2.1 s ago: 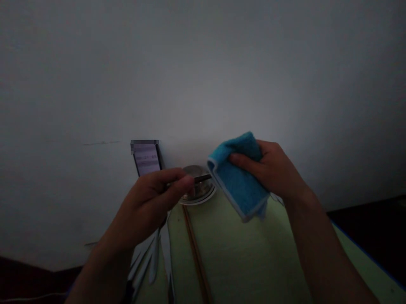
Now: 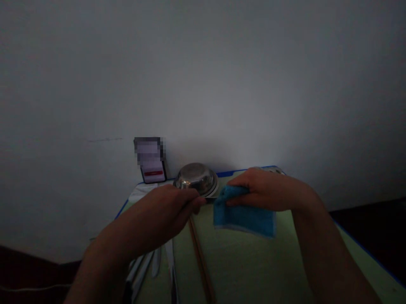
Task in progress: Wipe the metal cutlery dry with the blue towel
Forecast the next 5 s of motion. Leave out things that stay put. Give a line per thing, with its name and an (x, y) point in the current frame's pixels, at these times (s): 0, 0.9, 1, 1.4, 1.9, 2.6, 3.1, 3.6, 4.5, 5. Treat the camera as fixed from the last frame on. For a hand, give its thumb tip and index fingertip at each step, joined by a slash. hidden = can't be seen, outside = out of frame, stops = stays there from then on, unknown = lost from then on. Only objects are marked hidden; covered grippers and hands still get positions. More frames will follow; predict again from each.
blue towel: (244, 214) (239, 222) (238, 220) (238, 217) (252, 211) (232, 183) (236, 196) (239, 209) (239, 201) (236, 184)
small metal spoon: (209, 201) (207, 203) (206, 203) (205, 205) (208, 198) (200, 181) (200, 185) (203, 192) (203, 187) (205, 184)
left hand: (202, 202)/(193, 217) (212, 221)/(209, 229) (210, 218)/(211, 224) (195, 211)/(193, 220) (170, 205)/(166, 219) (193, 185)/(182, 200) (193, 189)/(185, 200) (196, 196)/(182, 212) (191, 192)/(181, 208) (208, 196)/(196, 206)
right hand: (228, 206)/(228, 207) (225, 219)/(219, 216) (224, 216)/(220, 215) (224, 211)/(217, 207) (238, 206)/(234, 200) (226, 162)/(229, 170) (224, 179)/(222, 180) (223, 198)/(222, 196) (227, 189)/(223, 188) (228, 166)/(229, 175)

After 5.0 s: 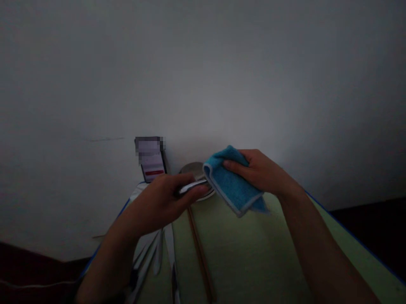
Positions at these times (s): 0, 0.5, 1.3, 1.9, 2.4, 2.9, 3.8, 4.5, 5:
blue towel: (233, 181) (230, 178) (251, 139) (230, 201) (237, 205) (233, 197) (225, 201) (234, 197) (233, 188)
small metal spoon: (204, 181) (202, 176) (197, 182) (202, 191) (203, 193) (202, 187) hidden (203, 184) (203, 179)
left hand: (206, 191)/(195, 202) (194, 181)/(192, 183) (185, 188)/(166, 209) (196, 195)/(186, 214) (195, 195)/(195, 206) (191, 191)/(186, 205) (199, 199)/(190, 213) (197, 190)/(190, 206) (205, 184)/(199, 201)
right hand: (225, 163)/(227, 172) (230, 151)/(230, 168) (272, 125)/(243, 121) (221, 196)/(221, 189) (224, 195)/(223, 193) (223, 192)/(227, 188) (216, 191)/(214, 188) (227, 190)/(217, 179) (222, 169)/(221, 169)

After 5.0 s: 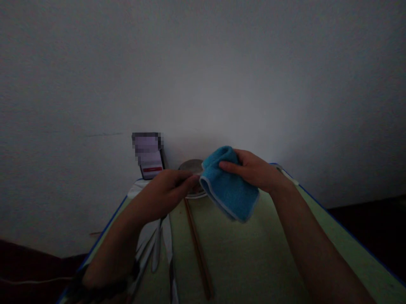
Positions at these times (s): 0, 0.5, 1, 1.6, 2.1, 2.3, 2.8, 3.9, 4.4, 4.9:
blue towel: (230, 185) (230, 188) (232, 188) (235, 175) (238, 185) (241, 193) (236, 198) (239, 203) stops
small metal spoon: (200, 176) (203, 175) (204, 176) (203, 168) (205, 169) (209, 177) (210, 184) (209, 185) stops
left hand: (201, 180)/(195, 197) (199, 181)/(195, 195) (201, 182)/(199, 179) (196, 177)/(191, 174) (193, 177)/(192, 174) (199, 184)/(196, 182) (208, 189)/(202, 183) (198, 189)/(199, 182) (203, 193)/(205, 186) (202, 194)/(205, 187)
right hand: (219, 165)/(217, 165) (218, 171)/(215, 166) (216, 175)/(215, 167) (231, 144)/(226, 152) (223, 169)/(220, 163) (221, 177)/(222, 177) (217, 186)/(219, 185) (217, 190)/(220, 190) (213, 187)/(221, 191) (216, 190)/(217, 189)

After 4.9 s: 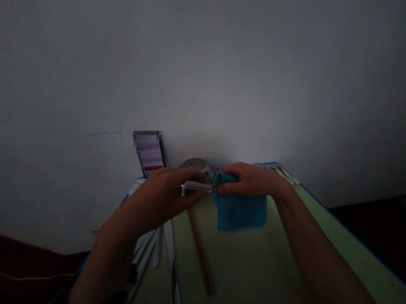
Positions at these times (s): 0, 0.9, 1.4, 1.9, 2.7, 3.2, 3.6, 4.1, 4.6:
blue towel: (240, 203) (233, 197) (233, 203) (230, 204) (231, 204) (237, 207) (235, 204) (238, 197) (232, 199)
small metal spoon: (211, 187) (207, 180) (208, 183) (208, 185) (206, 185) (207, 187) (200, 184) (203, 185) (205, 187)
left hand: (204, 194)/(207, 187) (192, 183)/(193, 176) (202, 188)/(204, 179) (202, 191)/(207, 182) (200, 188)/(201, 180) (198, 192)/(197, 186) (189, 186)/(188, 184) (198, 193)/(195, 199) (202, 193)/(197, 201)
right hand: (217, 190)/(218, 189) (224, 195)/(220, 184) (219, 194)/(217, 192) (218, 193)/(219, 195) (216, 197)/(220, 194) (220, 197)/(218, 194) (225, 196)/(222, 192) (224, 184)/(223, 181) (218, 188)/(222, 184)

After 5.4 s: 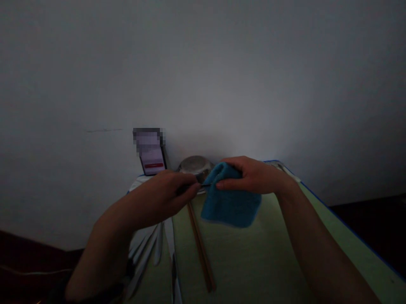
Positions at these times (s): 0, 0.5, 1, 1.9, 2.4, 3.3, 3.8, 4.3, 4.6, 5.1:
blue towel: (231, 198) (228, 193) (227, 178) (237, 160) (219, 207) (253, 176) (256, 168) (233, 196) (238, 200) (243, 191)
small metal spoon: (205, 186) (202, 181) (198, 180) (197, 179) (202, 180) (199, 186) (222, 219) (220, 236) (232, 215) (231, 212)
left hand: (201, 189)/(198, 197) (199, 187)/(193, 195) (195, 185)/(195, 191) (192, 187)/(194, 189) (197, 186)/(195, 189) (198, 188)/(193, 198) (230, 211)/(228, 219) (230, 219)/(232, 221) (236, 219)/(236, 224) (235, 217)/(231, 223)
right hand: (218, 189)/(220, 183) (220, 184)/(216, 180) (229, 180)/(218, 176) (250, 126)/(233, 135) (210, 154)/(199, 167) (265, 156)/(260, 144) (266, 157)/(270, 156) (246, 194)/(245, 186) (245, 192)/(240, 200) (255, 188)/(250, 192)

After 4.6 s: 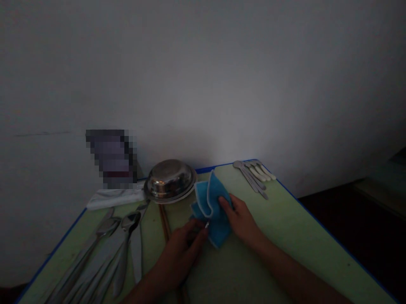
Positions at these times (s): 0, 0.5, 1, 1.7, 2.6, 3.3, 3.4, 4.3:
blue towel: (213, 208) (217, 198) (208, 201) (220, 190) (218, 196) (212, 202) (212, 203) (219, 194)
small metal spoon: (206, 226) (205, 223) (207, 230) (205, 211) (206, 215) (206, 229) (205, 229) (208, 216)
left hand: (210, 231)/(210, 236) (208, 228)/(206, 235) (210, 239)/(208, 249) (203, 224)/(208, 232) (204, 226)/(209, 228) (207, 233)/(211, 242) (207, 233)/(212, 240) (205, 229)/(209, 238)
right hand: (219, 199)/(216, 207) (230, 193)/(224, 198) (221, 197)/(216, 196) (231, 190)/(226, 189) (227, 184)/(219, 185) (219, 193)/(216, 201) (218, 194)/(214, 198) (232, 182)/(223, 186)

